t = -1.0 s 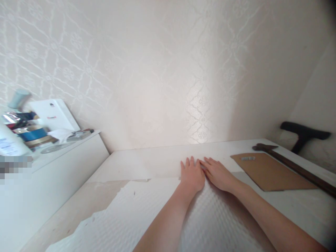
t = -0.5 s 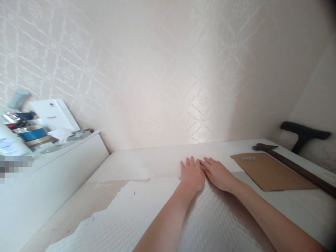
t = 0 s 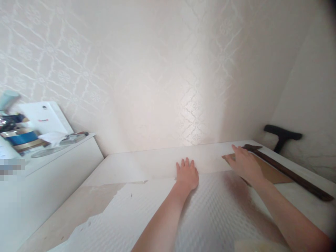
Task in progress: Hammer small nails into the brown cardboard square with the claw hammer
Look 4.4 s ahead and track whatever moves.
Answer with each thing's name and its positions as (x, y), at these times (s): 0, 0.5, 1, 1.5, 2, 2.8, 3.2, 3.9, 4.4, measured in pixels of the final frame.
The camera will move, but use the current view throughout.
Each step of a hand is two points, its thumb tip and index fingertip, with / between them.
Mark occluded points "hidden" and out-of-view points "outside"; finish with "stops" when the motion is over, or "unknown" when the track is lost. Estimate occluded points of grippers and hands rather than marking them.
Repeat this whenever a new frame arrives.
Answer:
brown cardboard square: (261, 170) (218, 173) (171, 179) stops
small metal nail: hidden hidden hidden (160, 162) (136, 154) stops
small metal nail: hidden hidden hidden hidden hidden (164, 163) (163, 163) (136, 155) (136, 156)
left hand: (195, 169)/(192, 161) (185, 163)/(185, 158) (151, 165)/(155, 160) (161, 163)/(161, 164) (135, 156)/(136, 155) (167, 166)/(166, 165) (166, 166)/(163, 166) (136, 156)/(136, 156) (166, 166)/(167, 166)
right hand: (228, 156)/(233, 147) (208, 173)/(214, 162) (163, 171)/(172, 155) (163, 172)/(170, 156) (162, 172)/(169, 158) (164, 172)/(168, 160) stops

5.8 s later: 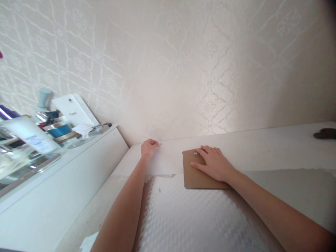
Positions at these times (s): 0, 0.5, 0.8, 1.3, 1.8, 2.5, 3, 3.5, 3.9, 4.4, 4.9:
small metal nail: hidden hidden hidden (197, 154) (191, 147) (157, 144) (158, 144) (158, 144) (158, 144) hidden hidden
left hand: (157, 144)/(157, 144) (156, 145)/(157, 145) (156, 143)/(157, 143) (196, 157)/(196, 156) (192, 146)/(190, 152) (156, 143)/(155, 144) (158, 144)/(158, 145) (156, 143)/(157, 142) (157, 143)/(159, 141) (190, 148)/(192, 150) (198, 157)/(196, 156)
right hand: (192, 162)/(195, 152) (193, 163)/(196, 152) (193, 162)/(196, 152) (193, 163)/(195, 153) (192, 163)/(195, 152) (193, 162)/(195, 152) (193, 162)/(195, 152) (197, 158)/(196, 153) (200, 156)/(197, 156) (201, 157)/(197, 155) (203, 157)/(197, 153)

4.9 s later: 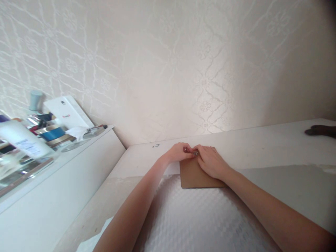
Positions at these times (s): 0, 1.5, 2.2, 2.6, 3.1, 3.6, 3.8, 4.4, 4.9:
small metal nail: (195, 153) (152, 147) (152, 147) hidden hidden hidden hidden hidden hidden
small metal nail: hidden (191, 149) (188, 145) (159, 142) (157, 144) (157, 146) (157, 147) (156, 150) hidden
small metal nail: hidden hidden hidden hidden hidden hidden hidden (196, 151) (188, 144)
left hand: (195, 157)/(193, 155) (191, 150)/(191, 151) (188, 145)/(188, 146) (158, 143)/(160, 141) (155, 147)/(157, 142) (156, 144)/(162, 139) (173, 141)/(178, 140) (197, 152)/(198, 155) (188, 143)/(188, 146)

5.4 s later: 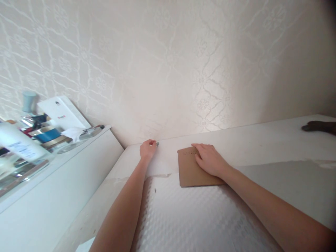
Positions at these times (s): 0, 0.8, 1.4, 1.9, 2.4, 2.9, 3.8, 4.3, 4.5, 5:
brown cardboard square: (198, 169) (200, 165) (173, 167) (111, 182) stops
claw hammer: (320, 126) (320, 126) (320, 126) (285, 132) (250, 138) (140, 158) (134, 171) stops
left hand: (155, 143)/(155, 143) (173, 147)/(174, 145) (200, 167)/(192, 156) (128, 183)/(131, 171) (131, 180)/(131, 172) (129, 181)/(131, 176) (127, 178)/(131, 178) (128, 177)/(127, 173) (145, 165)/(143, 161) (199, 163)/(192, 156)
right hand: (197, 154)/(192, 146) (212, 145)/(205, 136) outside/(329, 147) unknown

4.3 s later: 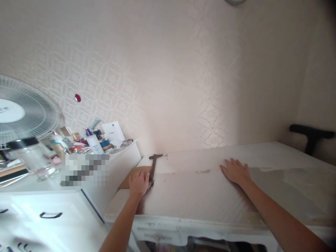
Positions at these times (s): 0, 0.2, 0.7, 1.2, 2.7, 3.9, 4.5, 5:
left hand: (147, 174)/(145, 173) (159, 166)/(157, 164) (195, 168)/(191, 165) stops

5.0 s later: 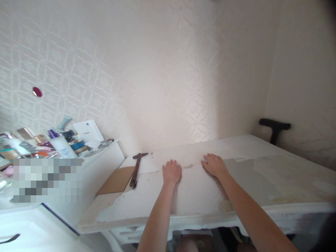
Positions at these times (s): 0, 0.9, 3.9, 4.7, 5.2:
right hand: (203, 161)/(204, 159) (203, 161)/(204, 159) (225, 175)/(217, 157) (204, 164)/(205, 158) unknown

